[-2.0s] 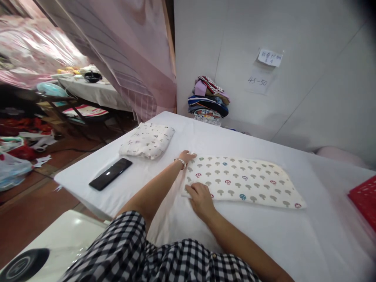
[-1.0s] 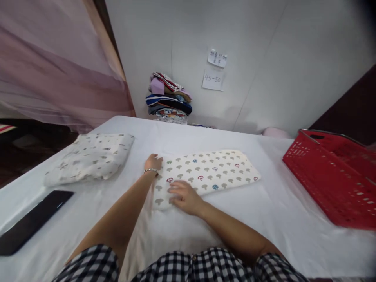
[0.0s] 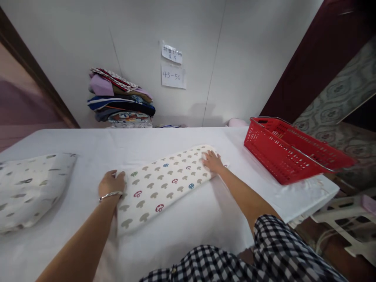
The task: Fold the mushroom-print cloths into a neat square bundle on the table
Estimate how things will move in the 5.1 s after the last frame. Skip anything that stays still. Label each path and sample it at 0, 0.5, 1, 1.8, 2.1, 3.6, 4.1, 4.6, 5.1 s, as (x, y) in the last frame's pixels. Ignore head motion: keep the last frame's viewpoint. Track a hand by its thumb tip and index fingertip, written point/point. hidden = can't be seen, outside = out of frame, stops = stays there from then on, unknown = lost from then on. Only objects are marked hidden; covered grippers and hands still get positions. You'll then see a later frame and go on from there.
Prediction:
cream mushroom-print cloth: (170, 182) (169, 181) (169, 183) (177, 180) (178, 180) (206, 161) (207, 157) stops
left hand: (124, 172)/(117, 171) (123, 172)/(117, 172) (123, 173)/(118, 173) (124, 172)/(116, 175) (129, 179)/(122, 186) (202, 169)/(199, 160) (213, 171)/(209, 164) (218, 170)/(212, 163) (217, 168)/(213, 164)
right hand: (201, 161)/(201, 155) (208, 155)/(210, 149) (198, 151)/(200, 146) (173, 166)/(174, 158) (170, 171)/(170, 162) unknown

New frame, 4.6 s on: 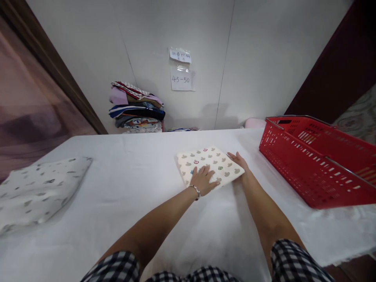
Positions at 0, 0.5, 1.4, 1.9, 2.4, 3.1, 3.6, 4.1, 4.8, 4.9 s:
cream mushroom-print cloth: (209, 164) (206, 164) (206, 171) (203, 172) (152, 191) (144, 190) stops
left hand: (220, 182)/(215, 171) (219, 179)/(216, 172) (191, 162)/(186, 155) (185, 162)/(178, 159) unknown
right hand: (228, 153)/(226, 152) (220, 163)/(222, 154) (217, 161)/(218, 156) unknown

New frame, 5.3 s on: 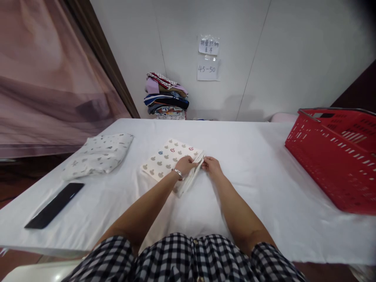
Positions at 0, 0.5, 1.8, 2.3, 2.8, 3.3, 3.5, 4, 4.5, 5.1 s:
left hand: (197, 164)/(192, 165) (200, 167)/(195, 165) (195, 174)/(197, 168) (189, 176)/(192, 173) (192, 181)/(195, 178) (180, 185)/(182, 182) (169, 189)/(172, 186) (185, 192)/(182, 188) (190, 177)/(189, 178) (194, 173)/(191, 173)
right hand: (203, 158)/(204, 158) (203, 155)/(203, 156) (202, 150)/(205, 150) (198, 151)/(199, 150) (199, 155)/(199, 152) (202, 154)/(202, 153) (203, 153)/(203, 152) (204, 152)/(204, 153) (200, 156)/(204, 151) (203, 156)/(205, 147)

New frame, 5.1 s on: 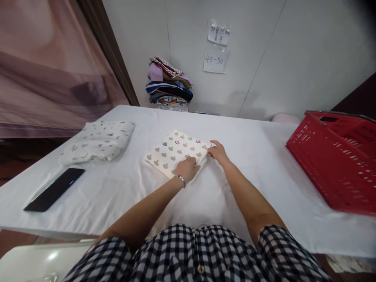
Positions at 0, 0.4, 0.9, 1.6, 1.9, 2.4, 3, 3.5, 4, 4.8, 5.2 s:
left hand: (198, 166)/(195, 166) (200, 167)/(197, 167) (201, 167)/(197, 165) (202, 170)/(198, 165) (199, 167)/(197, 165) (198, 171)/(195, 166) (193, 170)/(193, 166) (192, 176)/(194, 172) (169, 168)/(169, 166) (149, 154)/(154, 155) (147, 154)/(151, 150)

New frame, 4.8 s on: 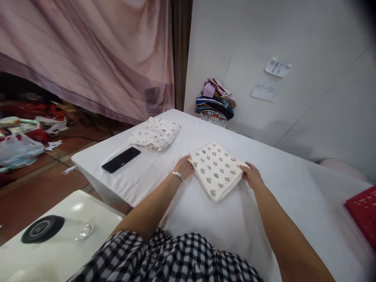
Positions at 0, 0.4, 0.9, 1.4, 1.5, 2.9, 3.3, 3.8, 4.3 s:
right hand: (240, 166)/(244, 162) (240, 167)/(244, 163) (240, 167)/(245, 164) (241, 166)/(247, 164) (242, 166)/(249, 165) (223, 186)/(224, 190) (223, 190)/(225, 196) (226, 185)/(226, 191) (232, 184)/(233, 189)

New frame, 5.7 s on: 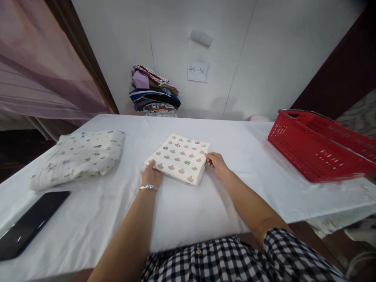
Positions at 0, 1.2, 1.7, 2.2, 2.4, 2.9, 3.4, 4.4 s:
left hand: (155, 161)/(155, 155) (149, 159)/(154, 154) (147, 159)/(155, 154) (143, 165)/(144, 164) (148, 168)/(142, 161) (148, 168)/(150, 162) (170, 162)/(167, 152) (165, 159)/(161, 151)
right hand: (205, 156)/(208, 159) (200, 166)/(204, 169) (194, 186)/(192, 174) (194, 187)/(192, 179) (194, 187)/(192, 179) (198, 185)/(193, 179) (186, 174)/(184, 163) (181, 143)/(183, 138)

